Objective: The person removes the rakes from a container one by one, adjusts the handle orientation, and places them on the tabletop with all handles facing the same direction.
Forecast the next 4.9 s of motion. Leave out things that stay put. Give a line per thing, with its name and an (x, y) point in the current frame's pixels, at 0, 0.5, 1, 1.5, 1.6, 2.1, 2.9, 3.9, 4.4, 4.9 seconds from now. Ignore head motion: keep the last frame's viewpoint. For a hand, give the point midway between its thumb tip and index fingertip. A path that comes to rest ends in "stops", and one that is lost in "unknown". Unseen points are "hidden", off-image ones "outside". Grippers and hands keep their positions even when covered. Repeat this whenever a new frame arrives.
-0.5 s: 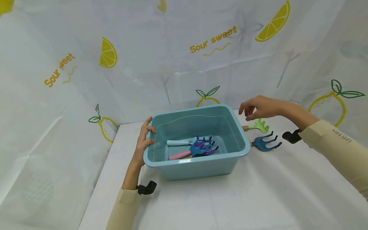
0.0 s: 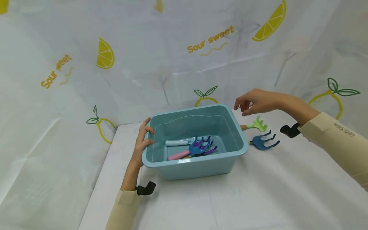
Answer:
right hand: (244, 114) (227, 108) (191, 113) (176, 125) (175, 126) (172, 130) (171, 136) (172, 144) (175, 148) (175, 150)

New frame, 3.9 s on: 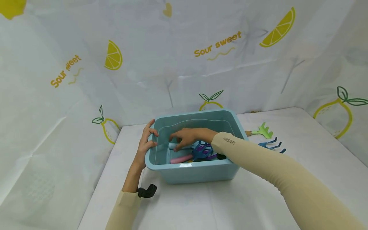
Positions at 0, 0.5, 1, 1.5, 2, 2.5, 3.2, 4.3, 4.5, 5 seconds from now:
light blue plastic rake: (189, 146) (188, 147) (187, 150) (186, 152) (186, 152) (187, 149) (187, 142) (187, 134) (187, 134) (189, 138)
right hand: (176, 147) (178, 151) (178, 153) (180, 153) (180, 154) (180, 150) (175, 144) (172, 133) (172, 133) (172, 139)

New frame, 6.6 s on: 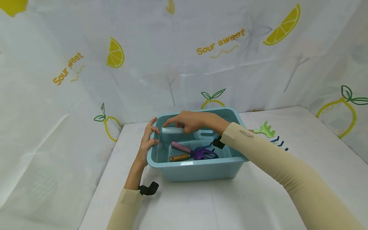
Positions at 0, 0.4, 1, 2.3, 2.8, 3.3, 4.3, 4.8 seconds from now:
light blue plastic rake: (193, 132) (194, 130) (195, 126) (207, 116) (216, 115) (226, 116) (241, 120) (250, 124)
right hand: (178, 130) (178, 127) (179, 123) (192, 112) (200, 111) (209, 112) (225, 116) (234, 120)

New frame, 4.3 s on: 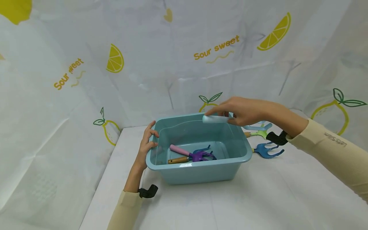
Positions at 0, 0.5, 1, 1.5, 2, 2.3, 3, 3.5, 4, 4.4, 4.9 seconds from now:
light blue plastic rake: (237, 122) (246, 125) (258, 130) (271, 134) (281, 139) (280, 147) (270, 163) (265, 168) stops
right hand: (221, 118) (230, 122) (241, 126) (256, 128) (266, 134) (264, 141) (259, 160) (255, 166) (254, 169) (255, 170) (255, 155)

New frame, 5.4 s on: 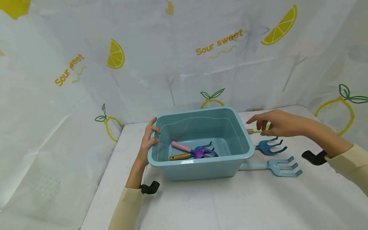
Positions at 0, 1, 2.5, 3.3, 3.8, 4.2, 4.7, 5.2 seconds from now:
right hand: (260, 131) (249, 116) (207, 117) (185, 130) (181, 135) (179, 140) (180, 146) (180, 149)

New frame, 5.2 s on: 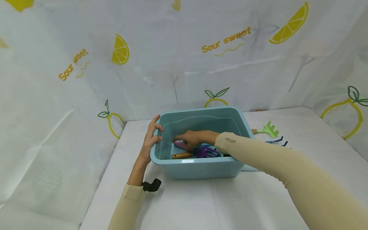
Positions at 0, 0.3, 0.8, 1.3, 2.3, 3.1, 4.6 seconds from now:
purple rake with pink handle: (195, 150) (195, 149) (195, 146) (194, 143) (195, 137) (196, 133) (193, 122)
right hand: (183, 148) (184, 146) (183, 142) (183, 140) (182, 136) (183, 130) (177, 119)

